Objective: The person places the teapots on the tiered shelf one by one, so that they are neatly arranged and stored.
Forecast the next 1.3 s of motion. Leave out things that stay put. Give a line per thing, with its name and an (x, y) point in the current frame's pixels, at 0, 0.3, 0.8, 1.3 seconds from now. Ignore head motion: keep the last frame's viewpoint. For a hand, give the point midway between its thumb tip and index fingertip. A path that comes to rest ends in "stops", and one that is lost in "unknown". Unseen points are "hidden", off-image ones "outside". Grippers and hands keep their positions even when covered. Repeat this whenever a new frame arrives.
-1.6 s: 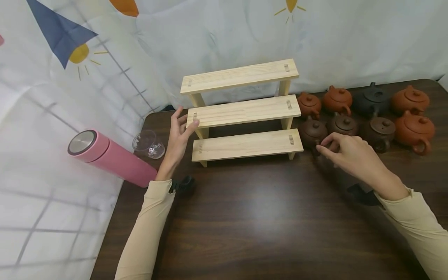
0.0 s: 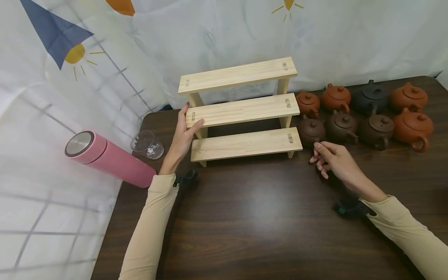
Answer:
round dark brown clay teapot: (311, 131) (316, 127) (332, 96) (258, 72)
right hand: (312, 151) (318, 148) (338, 124) (269, 92)

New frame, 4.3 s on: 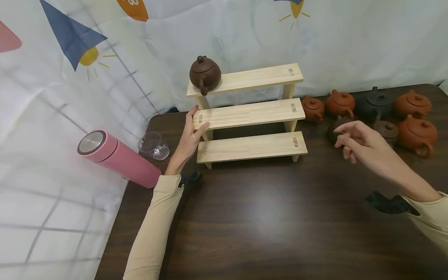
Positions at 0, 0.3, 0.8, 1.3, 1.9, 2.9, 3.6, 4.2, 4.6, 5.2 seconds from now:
round dark brown clay teapot: (339, 130) (339, 130) (339, 130) (343, 131) (341, 133) (287, 79) (248, 65) (241, 70) stops
right hand: (335, 134) (366, 136) (349, 145) (340, 146) (345, 147) (302, 90) (255, 71) (244, 75) (233, 78) (227, 79)

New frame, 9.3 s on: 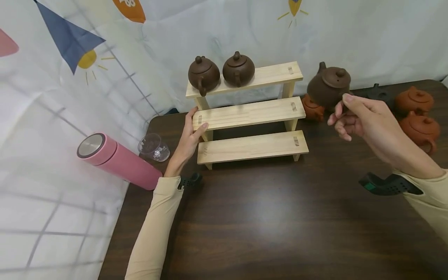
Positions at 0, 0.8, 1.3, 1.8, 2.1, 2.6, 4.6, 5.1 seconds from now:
tall dark brown clay teapot: (329, 87) (275, 56) (272, 61) stops
right hand: (337, 108) (277, 65) (273, 69) (269, 69) (270, 68) (316, 67) (397, 140) unknown

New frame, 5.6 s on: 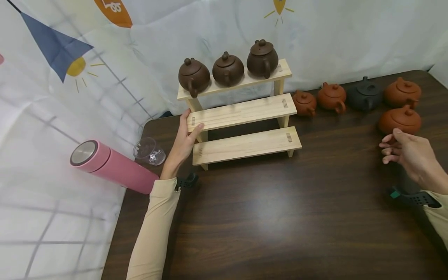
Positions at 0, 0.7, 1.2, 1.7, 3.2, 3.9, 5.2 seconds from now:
round orange-red clay teapot: (400, 121) (352, 108) (259, 113) (216, 116) (204, 115) stops
right hand: (384, 135) (350, 137) (267, 137) (219, 135) (193, 136) (275, 100) (316, 109)

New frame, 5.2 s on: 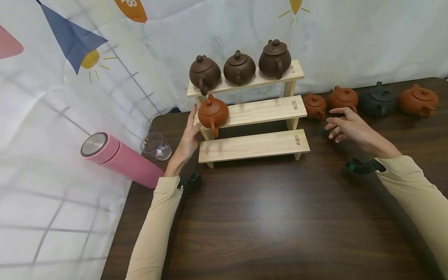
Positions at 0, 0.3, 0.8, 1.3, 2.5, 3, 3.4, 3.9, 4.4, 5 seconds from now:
small orange-red clay teapot: (314, 106) (314, 106) (313, 104) (314, 106) (279, 104) (252, 108) (251, 106) (249, 106) stops
right hand: (326, 112) (316, 113) (307, 114) (314, 114) (295, 116) (261, 117) (256, 115) (245, 119) (235, 122) (261, 115)

